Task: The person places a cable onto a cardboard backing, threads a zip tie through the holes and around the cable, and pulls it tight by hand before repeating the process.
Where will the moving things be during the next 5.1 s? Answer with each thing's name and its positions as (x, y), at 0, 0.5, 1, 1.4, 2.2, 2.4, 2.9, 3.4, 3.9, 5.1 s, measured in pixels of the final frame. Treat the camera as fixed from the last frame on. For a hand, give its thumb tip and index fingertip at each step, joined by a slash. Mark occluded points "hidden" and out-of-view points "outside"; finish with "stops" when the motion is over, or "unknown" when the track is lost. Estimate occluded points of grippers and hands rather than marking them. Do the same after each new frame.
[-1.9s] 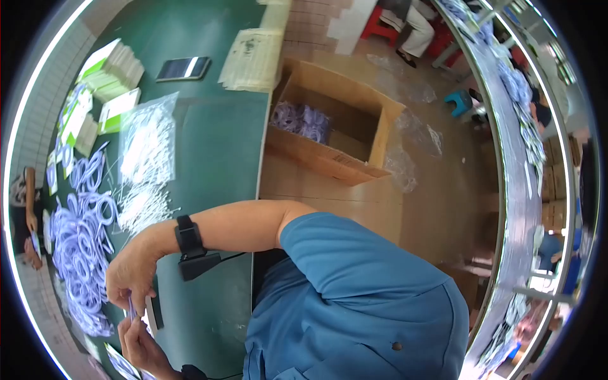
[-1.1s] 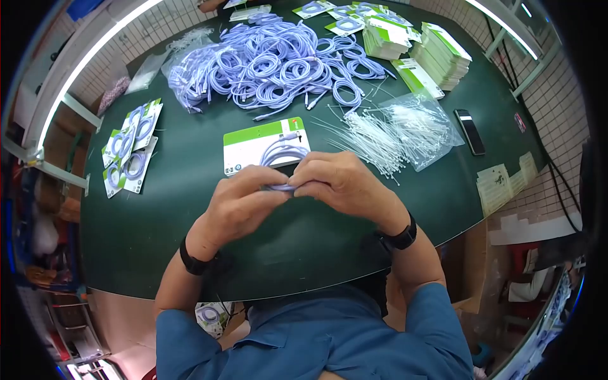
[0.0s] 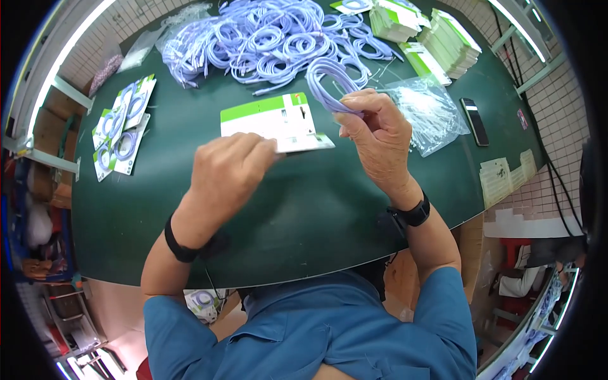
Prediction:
coiled lavender USB cable: (334, 87) (300, 132) (280, 166) (280, 148) (274, 158) (272, 159) (272, 161) (273, 153) (254, 145) (266, 190)
green and white backing card: (285, 144) (298, 174) (267, 192) (282, 153) (270, 164) (268, 169) (269, 169) (270, 158) (265, 154) (272, 177)
left hand: (271, 151)/(271, 144) (299, 185)/(297, 173) (267, 201)/(284, 193) (277, 183)/(290, 172) (268, 158)/(269, 150) (261, 157)/(266, 149) (260, 161)/(276, 152) (261, 158)/(263, 147) (245, 147)/(244, 140) (255, 183)/(253, 158)
right hand: (335, 118)/(339, 106) (300, 161)/(305, 150) (291, 194)/(291, 187) (294, 179)/(290, 169) (280, 190)/(276, 178) (283, 194)/(275, 179) (281, 193)/(273, 182) (282, 182)/(274, 173) (360, 131)/(363, 125) (368, 104)/(372, 99)

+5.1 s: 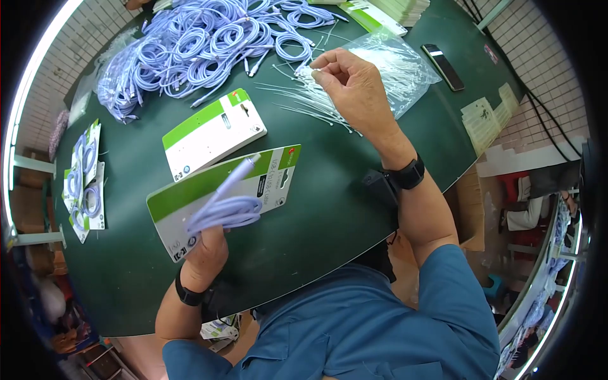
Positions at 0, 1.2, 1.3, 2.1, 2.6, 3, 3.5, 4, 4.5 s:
coiled lavender USB cable: (226, 211) (318, 272) (320, 274) (339, 269) (342, 270) (344, 270) (331, 274) (188, 133) (228, 116)
green and white backing card: (228, 195) (283, 246) (283, 248) (289, 265) (291, 269) (292, 273) (281, 253) (205, 127) (235, 111)
white zip tie: (313, 73) (269, 138) (266, 143) (268, 201) (270, 209) (280, 241) (250, 216) (219, 189) (242, 165)
left hand: (211, 208)/(203, 180) (267, 260)/(275, 243) (268, 261)/(278, 244) (276, 265)/(292, 252) unknown
right hand: (313, 78)/(317, 71) (271, 143)/(269, 148) (269, 148)/(272, 154) (260, 220)/(252, 204) (264, 228)/(255, 214) (284, 249)/(274, 242) (262, 182)/(255, 163) (244, 198)/(230, 205) (257, 164)/(243, 165)

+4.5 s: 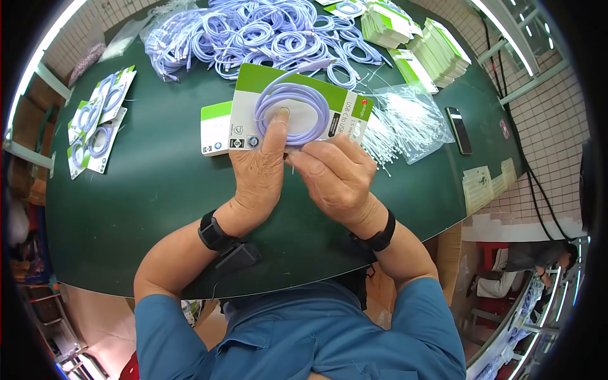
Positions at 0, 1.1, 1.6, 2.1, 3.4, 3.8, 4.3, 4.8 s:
coiled lavender USB cable: (292, 112) (297, 114) (301, 113) (301, 113) (316, 123) (310, 118) stops
green and white backing card: (299, 111) (293, 119) (298, 111) (301, 109) (314, 124) (306, 115) (305, 113) (302, 111)
white zip tie: (289, 158) (293, 171) (295, 187) (293, 192) (327, 138) (327, 119) (306, 163) (309, 168)
left hand: (282, 115)/(274, 102) (282, 128)/(280, 118) (286, 121)/(279, 100) (292, 118)/(282, 83) (303, 141)/(300, 119) (298, 127)/(297, 112) (302, 135)/(302, 122) (299, 132)/(301, 120)
right hand: (299, 162)/(294, 158) (298, 156)/(294, 153) (297, 169)/(297, 164) (293, 179)/(295, 174) (316, 146)/(331, 143) (323, 135)/(319, 123) (316, 161)/(306, 157) (320, 162)/(315, 159)

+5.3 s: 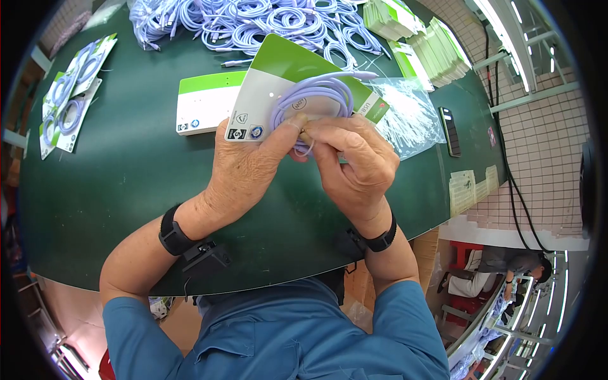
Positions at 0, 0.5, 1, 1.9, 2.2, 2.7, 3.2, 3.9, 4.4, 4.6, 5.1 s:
coiled lavender USB cable: (312, 106) (311, 105) (310, 109) (329, 147) (326, 149) (319, 143) (317, 199) (298, 112) (296, 125) (280, 162) (287, 164)
green and white backing card: (304, 97) (306, 98) (313, 102) (335, 138) (330, 140) (331, 138) (305, 166) (305, 110) (304, 128) (292, 160) (292, 163)
white zip tie: (308, 148) (303, 150) (298, 142) (314, 170) (313, 162) (308, 160) (330, 142) (305, 148) (289, 153) (283, 187) (282, 179)
left hand: (299, 118)/(301, 105) (298, 120)/(299, 105) (297, 113)/(296, 91) (319, 146)/(320, 114) (317, 147)/(320, 116) (315, 148)/(317, 112) (308, 167)/(307, 155) (289, 120)/(284, 98) (248, 105)/(219, 53) (267, 145)/(276, 93) (265, 156)/(288, 126)
right hand: (312, 134)/(315, 130) (312, 138)/(311, 132) (414, 104)/(425, 97) (348, 162)/(331, 133) (336, 142)/(342, 117) (322, 131)/(327, 129) (345, 131)/(349, 141) (356, 123)/(347, 102) (341, 119)/(336, 102) (320, 145)/(312, 125) (300, 157)/(306, 134)

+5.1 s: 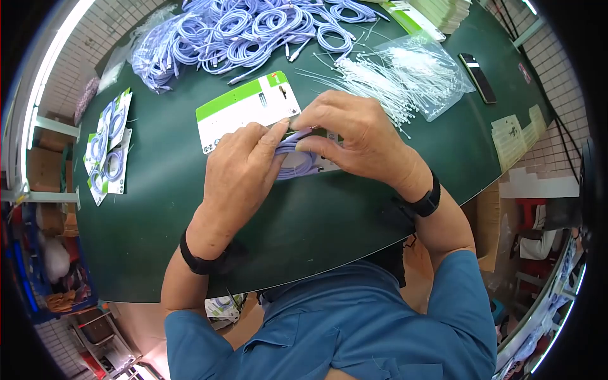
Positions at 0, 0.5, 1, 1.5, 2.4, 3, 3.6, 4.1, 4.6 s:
coiled lavender USB cable: (295, 157) (292, 150) (292, 150) (290, 148) (295, 149) (310, 163) (318, 171) stops
green and white backing card: (299, 154) (294, 146) (292, 141) (290, 140) (305, 140) (320, 154) (329, 165) (329, 164) (332, 169)
white zip tie: (294, 171) (284, 129) (284, 128) (282, 126) (287, 126) (304, 134) (313, 145) (312, 143) (314, 148)
white zip tie: hidden hidden hidden hidden (331, 101) (352, 87) (338, 104) (337, 91) (343, 116)
left hand: (277, 154)/(285, 122) (275, 155)/(277, 137) (276, 156)/(277, 147) (275, 152)/(274, 144) (274, 150)/(274, 148) (288, 163)/(289, 161) (296, 170)/(296, 169) (295, 170)/(294, 171) (298, 175)/(297, 175)
right hand: (304, 146)/(299, 125) (301, 143)/(311, 134) (305, 144)/(313, 136) (305, 141)/(307, 132) (349, 105)/(355, 104) (355, 86)/(355, 80) (334, 99)/(326, 93) (336, 87)/(326, 89) (329, 93)/(325, 103)

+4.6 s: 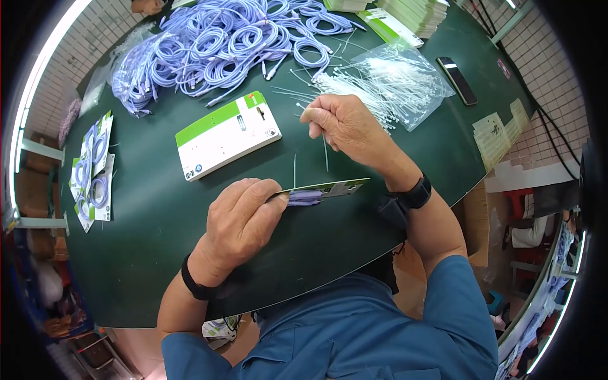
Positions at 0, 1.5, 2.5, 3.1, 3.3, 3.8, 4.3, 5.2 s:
coiled lavender USB cable: (303, 198) (302, 196) (303, 197) (304, 196) (303, 195) (300, 198) (288, 196) (281, 198)
green and white backing card: (313, 192) (313, 189) (315, 188) (315, 190) (314, 187) (309, 190) (296, 190) (287, 195)
white zip tie: (322, 135) (291, 150) (290, 152) (294, 196) (297, 209) (304, 192) (288, 164) (267, 155)
left hand: (281, 199)/(279, 200) (281, 198)/(278, 197) (282, 199)/(278, 199) (280, 203)/(281, 196) (281, 202)/(280, 195) (280, 199)/(277, 196) (269, 192)/(267, 187) (267, 188)/(266, 178)
right hand: (307, 113)/(304, 122) (288, 135)/(287, 138) (287, 138)/(285, 140) (286, 166)/(285, 168) (286, 166)/(282, 173) (286, 181)/(280, 177) (298, 147)/(291, 139) (276, 170)/(276, 159)

